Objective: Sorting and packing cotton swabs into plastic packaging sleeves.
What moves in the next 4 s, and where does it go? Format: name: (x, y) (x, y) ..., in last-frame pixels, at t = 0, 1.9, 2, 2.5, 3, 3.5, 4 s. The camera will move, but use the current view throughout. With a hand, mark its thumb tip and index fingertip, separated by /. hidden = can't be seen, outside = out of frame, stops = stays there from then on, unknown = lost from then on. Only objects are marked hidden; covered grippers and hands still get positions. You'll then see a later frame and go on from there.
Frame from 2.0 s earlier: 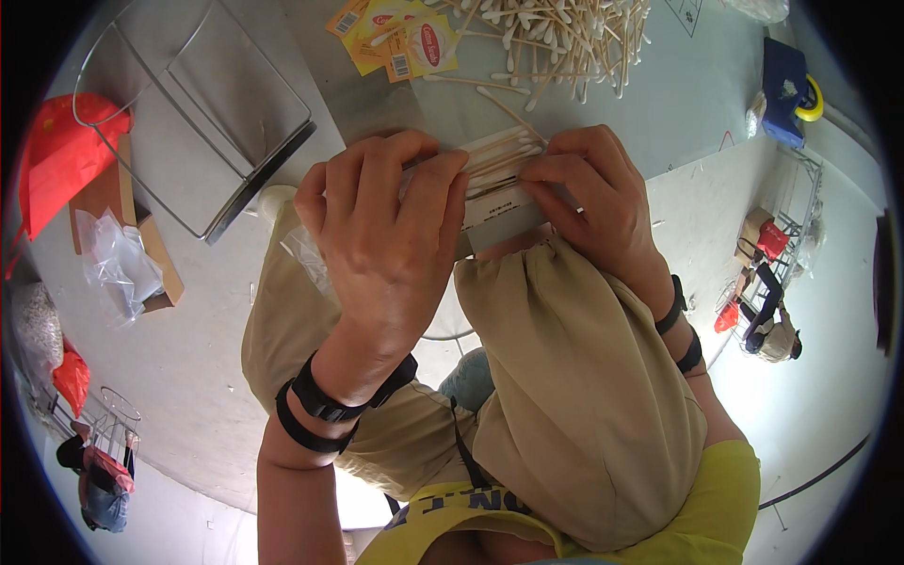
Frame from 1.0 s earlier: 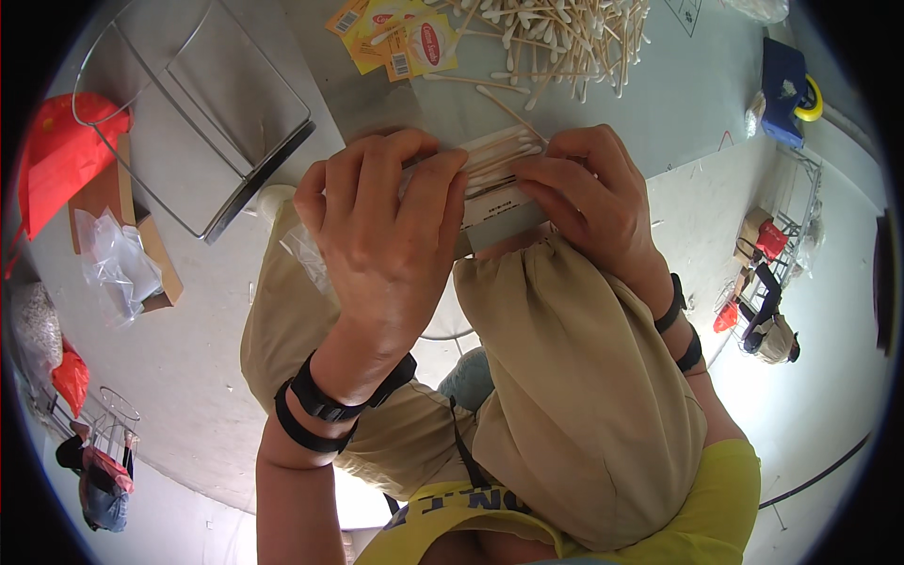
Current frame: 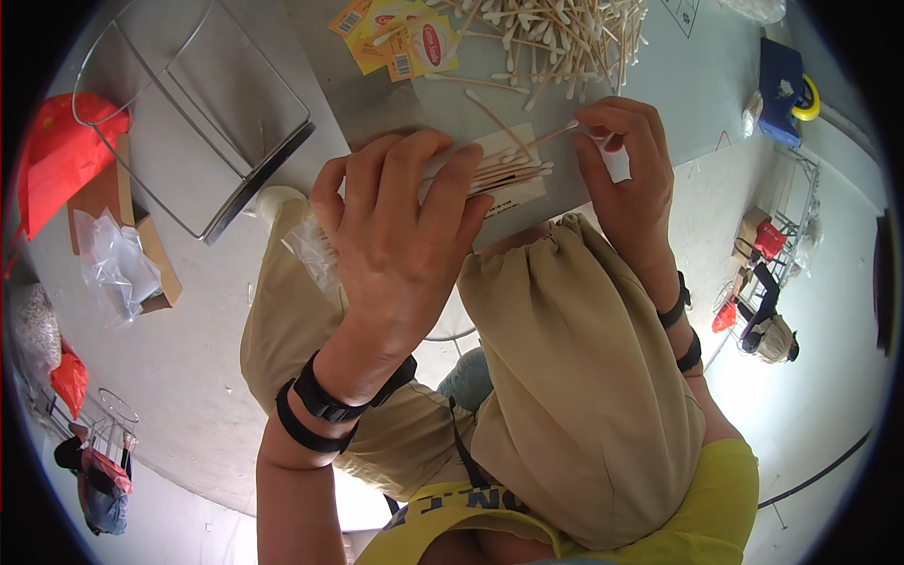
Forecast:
single cotton swab: (499, 123) (503, 118) (502, 118) (496, 143) hidden hidden hidden
left hand: (468, 199)/(471, 153) (440, 171)/(445, 149) (440, 170)/(445, 148) (443, 163)/(449, 142) (458, 179)/(463, 159) (457, 102)/(459, 78) (462, 137)/(457, 126)
right hand: (577, 141)/(579, 123) (562, 118)/(561, 104) (558, 119)/(556, 105) (546, 143)/(538, 130) (557, 143)/(551, 129) (571, 97)/(570, 78) (575, 113)/(580, 99)

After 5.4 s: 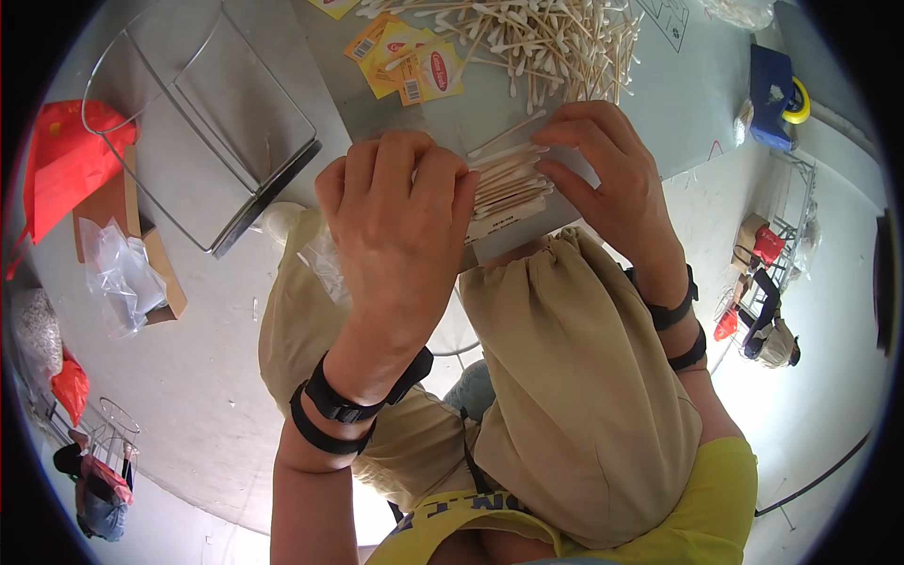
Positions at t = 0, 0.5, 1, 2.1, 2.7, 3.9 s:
left hand: (464, 179)/(455, 171) (470, 172)/(467, 150) (479, 170)/(481, 154) (479, 187)/(481, 175) (463, 189)/(469, 175) unknown
right hand: (548, 160)/(547, 140) (540, 142)/(540, 131) (581, 126)/(593, 122) (567, 144)/(563, 135) (569, 155)/(562, 143) (558, 152)/(567, 143)

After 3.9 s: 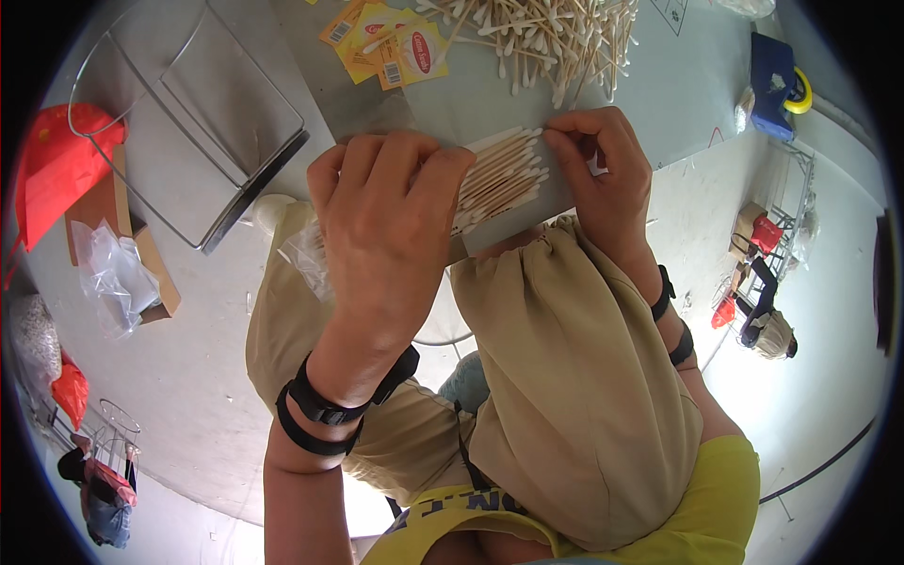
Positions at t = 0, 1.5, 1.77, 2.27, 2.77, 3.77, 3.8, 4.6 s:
right hand: (551, 136)/(559, 128) (557, 148)/(553, 140) (555, 156)/(551, 149) (549, 173)/(541, 163) (550, 182)/(544, 169) (561, 176)/(559, 167) (562, 172)/(562, 163) (564, 120)/(572, 111)

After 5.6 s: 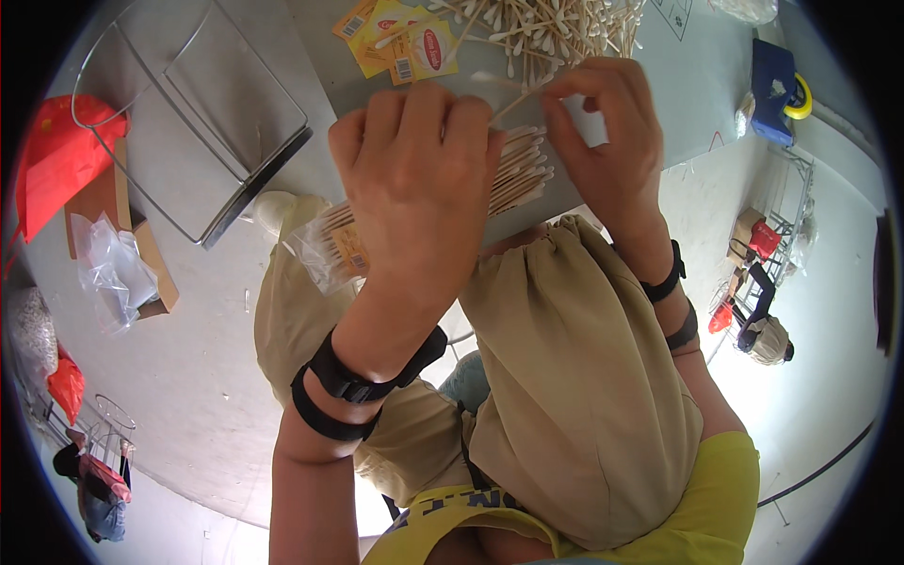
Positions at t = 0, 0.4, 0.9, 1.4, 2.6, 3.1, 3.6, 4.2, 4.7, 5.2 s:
bunch of cotton swabs: (511, 172) (504, 172) (507, 169) (507, 169) (521, 167) (519, 166) (522, 166) (528, 169) stops
left hand: (486, 133)/(480, 119) (458, 162)/(456, 154) (452, 269)/(421, 191) (464, 272)/(443, 207) (477, 237)/(479, 168) (478, 226)/(479, 157) (478, 220)/(484, 145) (484, 232)/(491, 157) (485, 234)/(497, 163) (488, 228)/(505, 157)
right hand: (547, 102)/(558, 92) (596, 107)/(601, 86) (577, 166)/(535, 103) (575, 172)/(523, 89) (583, 180)/(528, 88) (577, 189)/(526, 93) (598, 188)/(532, 89) (607, 187)/(535, 85) (602, 190)/(530, 84) (600, 194)/(527, 87)

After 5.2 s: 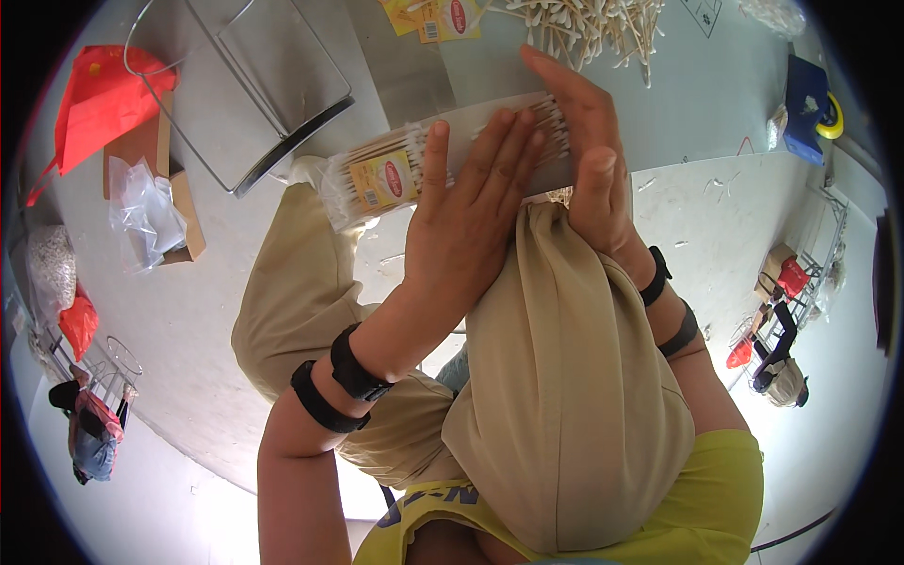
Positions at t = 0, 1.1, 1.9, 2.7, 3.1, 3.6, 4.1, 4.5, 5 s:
bunch of cotton swabs: (545, 133) (543, 130) (505, 140) (501, 142) (495, 134) (474, 137) (463, 144) (468, 144) (472, 140)
clear swab sleeve with yellow label: (377, 178) (377, 178) (396, 169) (386, 166) (405, 156) (416, 150) (421, 154) stops
flat white packing strip: (462, 131) (462, 131) (462, 131) (462, 131) (470, 125) (558, 99) (555, 107) (549, 109) (548, 105)
left hand: (509, 203)/(531, 134) (505, 207)/(528, 142) (413, 186)/(359, 112) (391, 178)/(328, 117) (353, 173)/(307, 128) (370, 149)/(389, 142) (369, 149)/(398, 149) (367, 153)/(396, 155) (363, 155)/(393, 159)
right hand: (611, 158)/(551, 63) (628, 152)/(558, 64) (528, 181)/(504, 103) (508, 198)/(506, 104) (482, 181)/(508, 80) (463, 183)/(494, 79) (448, 187)/(476, 81) (461, 183)/(490, 80) (457, 171)/(495, 69)

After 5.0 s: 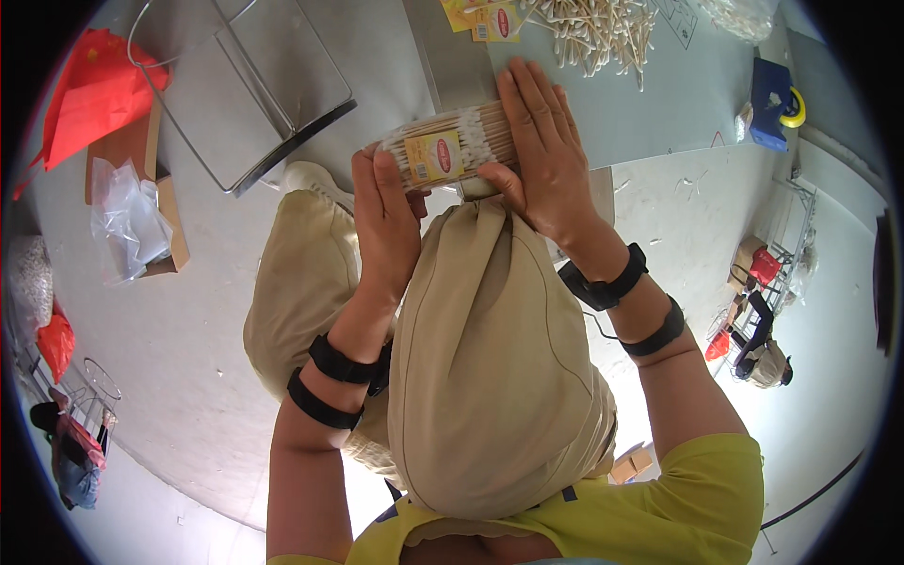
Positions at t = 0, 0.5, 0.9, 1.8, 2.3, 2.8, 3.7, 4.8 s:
bunch of cotton swabs: (492, 136) (500, 135) (504, 133) (428, 157) (431, 149) (392, 157) (355, 333) (548, 429)
clear swab sleeve with yellow label: (432, 154) (434, 155) (435, 160) (434, 162) (435, 150) (393, 155) (344, 290) (522, 381)
flat white packing strip: (562, 105) (561, 102) (543, 110) (493, 132) (494, 128) (464, 132) (476, 207) (476, 207)
left hand: (380, 149)/(403, 157) (373, 147)/(400, 157) (380, 142)/(397, 162) (349, 145)/(388, 145) (367, 137)/(381, 145) (330, 154)/(341, 160) (271, 357)/(292, 334) (469, 412)/(524, 358)
right hand: (470, 167)/(507, 75) (501, 159)/(510, 72) (570, 105)/(512, 47) (521, 139)/(486, 63) (526, 96)/(514, 78) (507, 93)/(504, 80) (538, 363)/(496, 271) (562, 468)/(603, 469)

